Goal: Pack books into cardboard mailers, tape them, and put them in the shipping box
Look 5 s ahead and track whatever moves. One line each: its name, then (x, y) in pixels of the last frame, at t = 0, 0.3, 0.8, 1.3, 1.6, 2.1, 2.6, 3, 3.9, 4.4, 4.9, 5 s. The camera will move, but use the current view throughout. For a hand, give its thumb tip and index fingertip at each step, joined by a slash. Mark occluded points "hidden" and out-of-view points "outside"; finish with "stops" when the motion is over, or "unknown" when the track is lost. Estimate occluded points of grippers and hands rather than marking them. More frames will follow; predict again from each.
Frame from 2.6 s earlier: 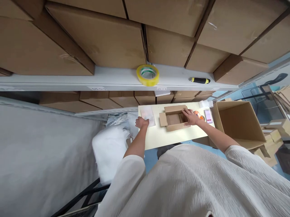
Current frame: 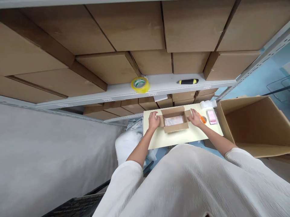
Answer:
orange and blue tape dispenser: (202, 119) (202, 119) (202, 119) (202, 119) (202, 119) (202, 119) (198, 118) (199, 117) (180, 113) (183, 113) stops
left hand: (158, 116)/(159, 113) (156, 124)/(156, 122) (161, 132)/(165, 124) (166, 126)/(163, 120) (165, 122)/(161, 117) (171, 127)/(173, 119) (171, 128)/(172, 120) (172, 127)/(172, 120) (172, 127)/(173, 119) (171, 120)/(172, 117) (177, 114)/(174, 112) (176, 115)/(172, 112)
right hand: (188, 116)/(191, 108) (192, 114)/(192, 113) (185, 117)/(185, 112) (185, 117)/(184, 111) (184, 116)/(184, 115) (185, 118)/(185, 115) (198, 122)/(198, 121) (199, 121)/(199, 120) (183, 113)/(185, 114) (185, 119)/(187, 114) stops

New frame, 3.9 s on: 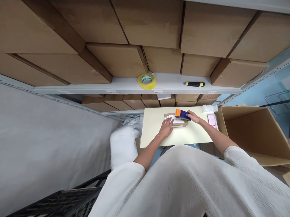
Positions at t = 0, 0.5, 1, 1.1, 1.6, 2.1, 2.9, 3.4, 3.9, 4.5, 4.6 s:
left hand: (172, 127)/(174, 120) (173, 120)/(174, 117) (180, 115)/(176, 113) (178, 115)/(174, 112) (169, 115)/(163, 111) (156, 116)/(150, 114) (160, 119)/(155, 119) (167, 119)/(162, 118) (164, 119)/(162, 116) (173, 127)/(173, 112) (172, 127)/(172, 112)
right hand: (185, 115)/(187, 116) (187, 121)/(189, 116) (189, 121)/(189, 116) (189, 121)/(188, 116) (185, 119)/(184, 115) (189, 118)/(187, 114) (190, 118)/(188, 115) stops

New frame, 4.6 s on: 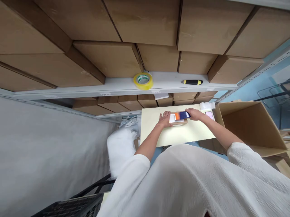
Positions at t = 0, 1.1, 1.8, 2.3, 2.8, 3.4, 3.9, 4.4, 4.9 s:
orange and blue tape dispenser: (182, 116) (198, 115) (191, 115) (191, 116) (192, 116) (196, 108) (169, 83) (168, 80) (168, 80)
left hand: (172, 127)/(171, 111) (171, 127)/(170, 112) (172, 127)/(170, 112) (172, 127)/(171, 112) (172, 127)/(171, 112) (172, 126)/(171, 112) (170, 129)/(172, 119) (168, 131)/(172, 120) (167, 132)/(171, 120)
right hand: (190, 117)/(187, 114) (206, 117)/(202, 114) (197, 118)/(194, 114) (196, 119)/(193, 113) (196, 121)/(194, 116) (201, 110)/(199, 111) (174, 86)/(171, 83) (177, 100)/(175, 93) (174, 128)/(175, 119)

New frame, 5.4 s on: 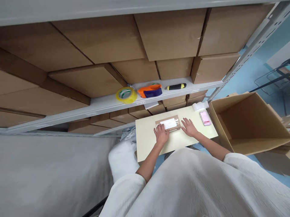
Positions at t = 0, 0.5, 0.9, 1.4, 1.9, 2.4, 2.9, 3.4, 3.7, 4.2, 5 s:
white shipping label: hidden hidden hidden hidden hidden hidden hidden (197, 105) (195, 106) (190, 107) (180, 111)
left hand: (168, 130)/(165, 124) (190, 125)/(188, 119) (193, 126)/(193, 120) (194, 126)/(193, 121) (194, 120)/(193, 117) (195, 111)/(195, 110) (199, 107)/(198, 108) (193, 109)/(194, 108) (190, 110)/(190, 109) (187, 109)/(188, 109) (178, 112)/(177, 114)
right hand: (181, 127)/(181, 121) (202, 120)/(200, 116) (200, 114)/(198, 111) (193, 109)/(194, 106) (195, 109)/(195, 108) (198, 105)/(198, 106) (201, 105)/(201, 106) (208, 102)/(206, 103) (209, 104)/(207, 103) (207, 105)/(207, 103) (186, 113)/(185, 111)

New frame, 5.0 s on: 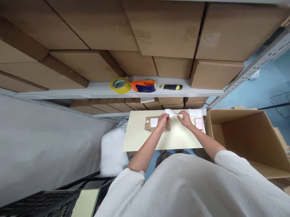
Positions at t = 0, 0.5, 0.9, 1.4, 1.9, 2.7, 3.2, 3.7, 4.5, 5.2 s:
small cardboard mailer box: (157, 124) (157, 124) (157, 124) (159, 125) (160, 124) (158, 124) (160, 124) (163, 126) (223, 141) (231, 143)
white shipping label: (172, 113) (156, 123) (156, 123) (158, 123) (159, 123) (157, 124) (161, 124) (163, 126) (225, 142) (232, 143)
left hand: (169, 114)/(168, 115) (148, 119)/(150, 117) (151, 125)/(150, 120) (152, 124)/(151, 117) (152, 124)/(153, 118) (153, 128)/(158, 122) (156, 133)/(158, 120) (155, 133)/(162, 120) (212, 144)/(227, 135) (223, 138)/(238, 140)
right hand: (178, 116)/(178, 115) (164, 123)/(165, 122) (162, 122)/(164, 121) (165, 123)/(165, 119) (166, 123)/(165, 118) (158, 128)/(160, 121) (162, 131)/(167, 122) (167, 134)/(169, 124) (223, 153)/(231, 145) (227, 150)/(234, 146)

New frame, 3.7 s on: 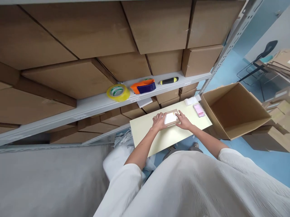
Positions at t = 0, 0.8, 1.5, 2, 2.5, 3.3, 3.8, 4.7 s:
small cardboard mailer box: (170, 119) (224, 109) (228, 111) (219, 115) (209, 120) (204, 121) (204, 121) (203, 123)
white shipping label: (170, 118) (226, 109) (229, 110) (220, 114) (210, 120) (204, 121) (204, 121) (203, 123)
left hand: (166, 127)/(167, 113) (216, 115)/(224, 103) (220, 110)/(230, 107) (213, 108)/(215, 105) (204, 116)/(204, 115) (200, 118)/(199, 118) (200, 118)/(200, 118) (203, 118)/(203, 117)
right hand: (177, 124)/(175, 115) (226, 118)/(229, 109) (226, 118)/(229, 113) (218, 121)/(221, 118) (210, 125)/(212, 122) (204, 125)/(206, 123) (204, 126)/(206, 124) (205, 127)/(206, 126)

